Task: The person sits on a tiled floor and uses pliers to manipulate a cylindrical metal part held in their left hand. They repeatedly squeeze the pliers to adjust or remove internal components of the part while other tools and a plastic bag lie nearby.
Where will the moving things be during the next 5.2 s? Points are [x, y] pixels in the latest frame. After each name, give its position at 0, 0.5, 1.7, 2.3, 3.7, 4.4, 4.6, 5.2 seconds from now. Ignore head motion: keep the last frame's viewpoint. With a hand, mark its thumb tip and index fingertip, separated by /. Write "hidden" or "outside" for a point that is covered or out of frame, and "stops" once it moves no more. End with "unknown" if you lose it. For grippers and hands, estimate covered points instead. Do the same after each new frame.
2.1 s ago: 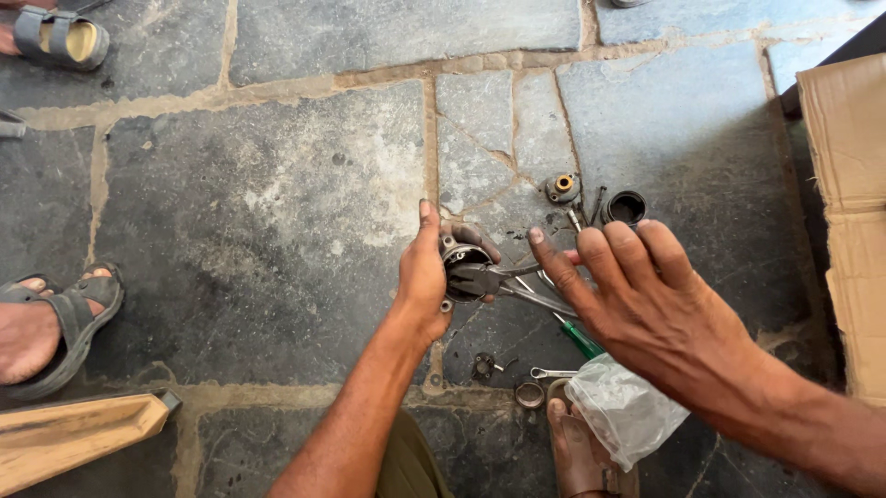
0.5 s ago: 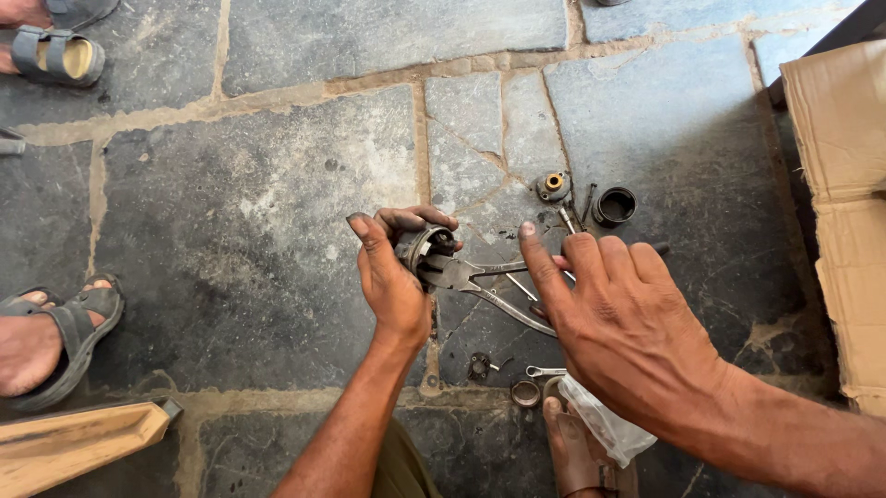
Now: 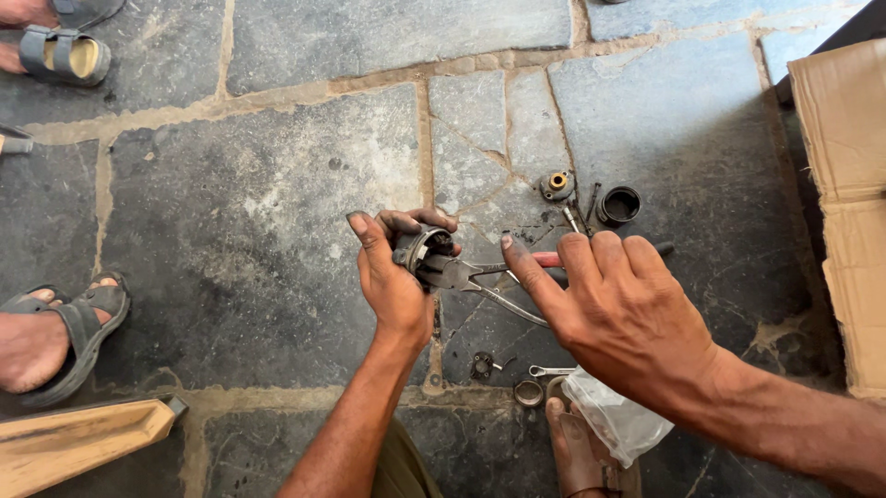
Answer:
cylindrical metal housing: [425, 256] [430, 255] [444, 271] [443, 274] [460, 279] [454, 277] stops
metal pliers with red handle: [480, 277] [484, 269] [496, 275] [492, 282] [499, 293] stops
left hand: [354, 219]/[412, 232] [363, 212]/[420, 229] [410, 207]/[455, 242] [411, 209]/[455, 244] [419, 217]/[468, 249] [405, 219]/[459, 246] stops
right hand: [557, 275]/[517, 238] [558, 262]/[517, 226] [576, 284]/[553, 245] [570, 278]/[544, 243] [588, 305]/[536, 243] [598, 313]/[548, 255] [586, 307]/[545, 254] [563, 274]/[532, 249]

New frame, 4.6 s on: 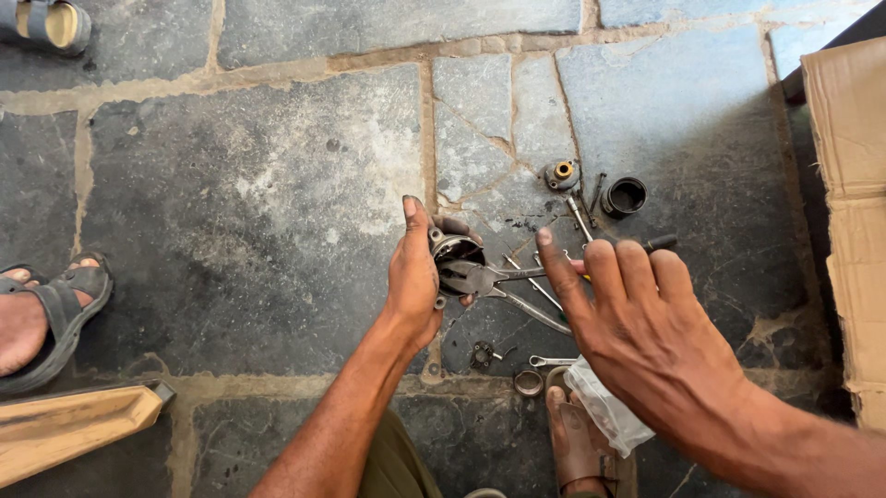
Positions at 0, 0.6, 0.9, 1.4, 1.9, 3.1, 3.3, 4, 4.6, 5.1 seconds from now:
cylindrical metal housing: [457, 263] [455, 267] [459, 292] [467, 302] [460, 274] [462, 308] [467, 282] [462, 265] [465, 320] [467, 275]
metal pliers with red handle: [504, 282] [505, 278] [504, 294] [510, 295] [506, 290] [504, 305] [511, 289] [510, 285] [512, 313] [512, 291]
left hand: [406, 205]/[463, 233] [411, 201]/[461, 237] [439, 218]/[477, 273] [464, 232]/[490, 288] [421, 210]/[466, 246] [463, 242]/[483, 294] [439, 216]/[478, 257] [412, 213]/[462, 237] [479, 258]/[483, 308] [437, 215]/[472, 246]
right hand: [597, 298]/[556, 244] [575, 265]/[544, 238] [568, 281]/[540, 252] [584, 277]/[535, 244] [586, 299]/[531, 252] [573, 295]/[529, 267] [598, 298]/[532, 249] [576, 285]/[534, 247] [568, 301]/[530, 277] [592, 306]/[534, 255]

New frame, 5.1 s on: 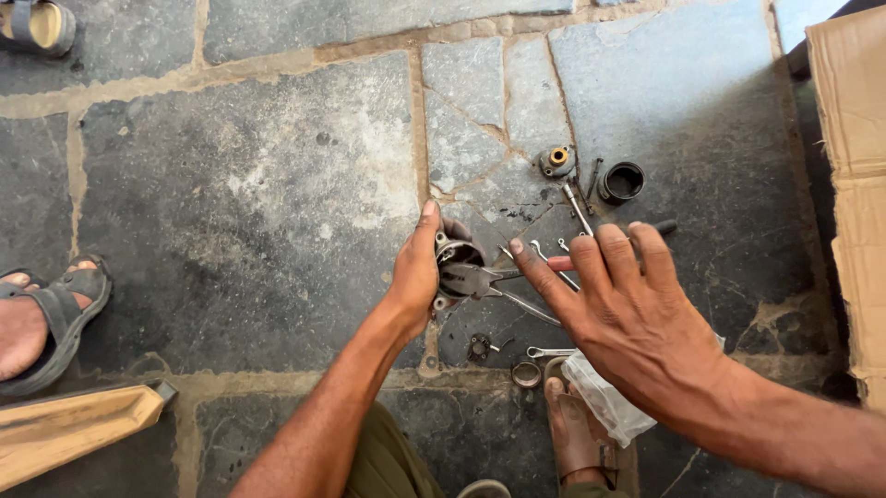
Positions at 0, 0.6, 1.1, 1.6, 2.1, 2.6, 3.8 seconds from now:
cylindrical metal housing: [458, 268] [446, 257] [445, 265] [446, 266] [455, 282] [459, 328] [456, 274]
metal pliers with red handle: [501, 284] [498, 280] [494, 284] [499, 286] [505, 291] [504, 321] [506, 288]
left hand: [425, 208]/[462, 238] [389, 203]/[439, 221] [400, 206]/[445, 235] [394, 209]/[439, 232] [424, 212]/[464, 249] [472, 252]/[482, 306] [411, 210]/[461, 244]
right hand: [583, 297]/[523, 246] [569, 280]/[526, 243] [561, 276]/[525, 248] [564, 285]/[520, 253] [569, 275]/[535, 252] [562, 303]/[523, 279] [582, 289]/[521, 250]

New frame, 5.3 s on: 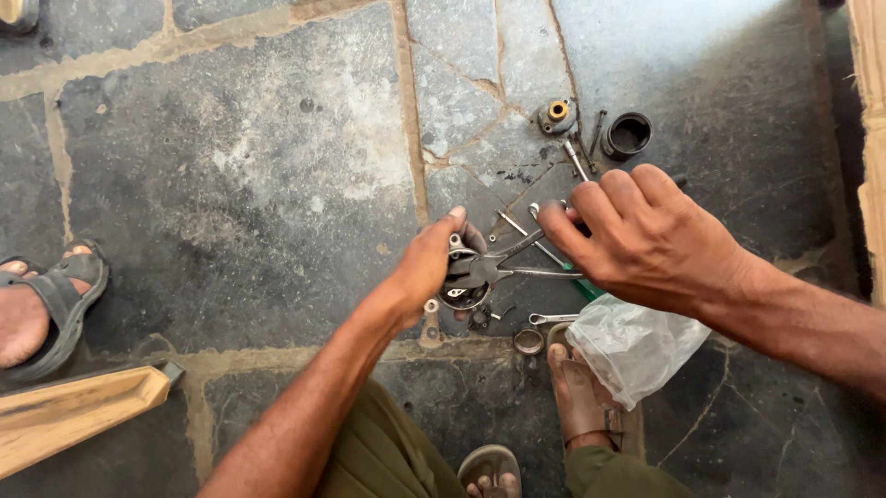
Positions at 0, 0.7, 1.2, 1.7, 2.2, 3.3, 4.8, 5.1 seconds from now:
cylindrical metal housing: [464, 278] [443, 237] [450, 248] [452, 252] [456, 295] [437, 234] [455, 257] [436, 233]
metal pliers with red handle: [507, 264] [492, 247] [502, 258] [501, 254] [502, 283] [494, 250] [504, 258] [494, 247]
left hand: [455, 212]/[479, 251] [400, 185]/[437, 201] [412, 195]/[448, 214] [424, 198]/[456, 224] [473, 245]/[485, 278] [389, 186]/[426, 201] [443, 198]/[471, 229] [394, 174]/[435, 197]
right hand: [573, 221]/[569, 202] [569, 238]/[522, 194] [574, 227]/[567, 210] [564, 219]/[559, 208] [560, 246]/[560, 235] [571, 228]/[550, 196] [579, 236]/[542, 202] [580, 241]/[536, 194]

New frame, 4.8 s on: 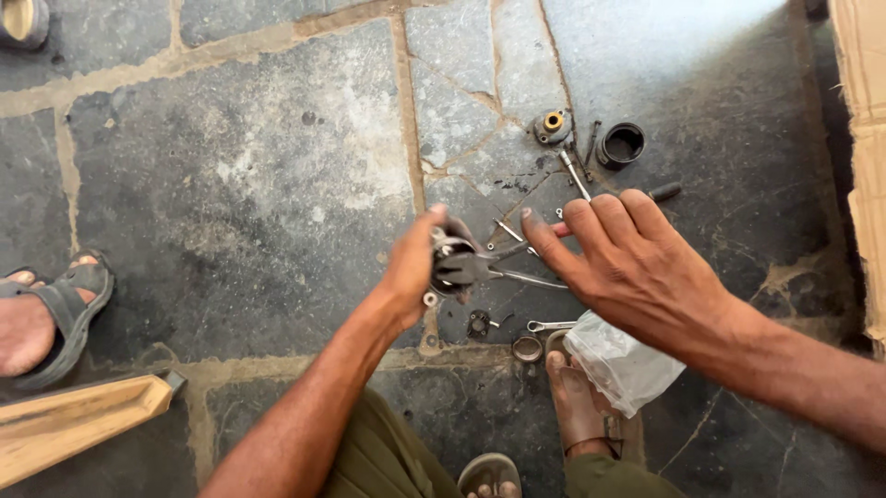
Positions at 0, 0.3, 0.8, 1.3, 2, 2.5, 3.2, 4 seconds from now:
cylindrical metal housing: [453, 266] [434, 242] [431, 241] [428, 235] [432, 242] [441, 256] [459, 293] [432, 232]
metal pliers with red handle: [500, 266] [489, 256] [484, 254] [483, 253] [492, 251] [496, 257] [499, 282] [491, 249]
left hand: [441, 208]/[469, 238] [392, 185]/[433, 207] [378, 186]/[424, 203] [366, 184]/[417, 199] [366, 196]/[420, 208] [390, 198]/[439, 223] [458, 231]/[477, 273] [375, 184]/[420, 199]
right hand: [574, 244]/[536, 211] [574, 248]/[530, 203] [577, 241]/[521, 193] [572, 242]/[521, 194] [559, 212]/[576, 195] [562, 217]/[574, 204] [565, 244]/[562, 224] [590, 237]/[555, 180]

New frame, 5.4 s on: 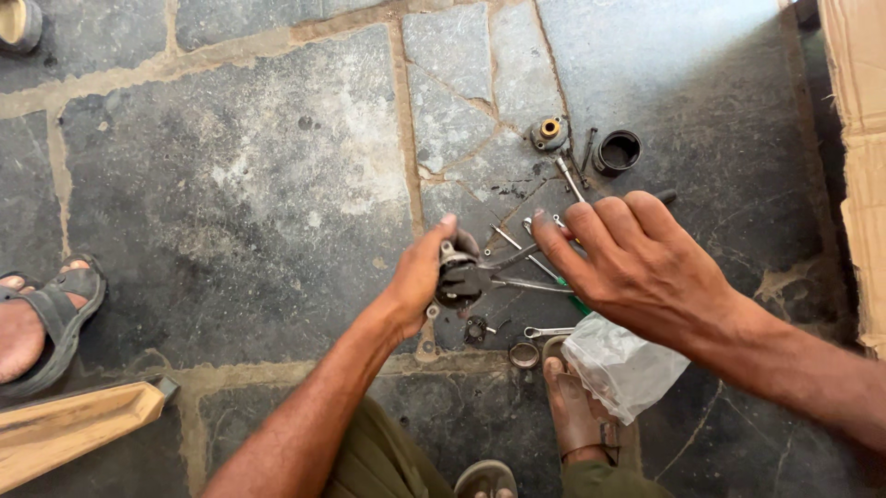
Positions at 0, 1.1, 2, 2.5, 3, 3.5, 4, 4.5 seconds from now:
cylindrical metal housing: [458, 278] [440, 263] [420, 196] [345, 198] [344, 205] [389, 210] [394, 212] [397, 211]
metal pliers with red handle: [501, 274] [489, 269] [476, 193] [529, 157] [493, 208] [477, 194] [459, 208] [460, 210]
left hand: [447, 216]/[475, 252] [405, 204]/[444, 235] [376, 154]/[421, 155] [288, 185]/[326, 154] [286, 169]/[334, 161] [339, 155]/[400, 168] stops
right hand: [579, 239]/[550, 213] [555, 237]/[547, 220] [558, 170]/[549, 143] [552, 208]/[536, 235] [535, 255]/[510, 244] [581, 164]/[516, 157] [549, 198]/[505, 154] [551, 193]/[505, 147]

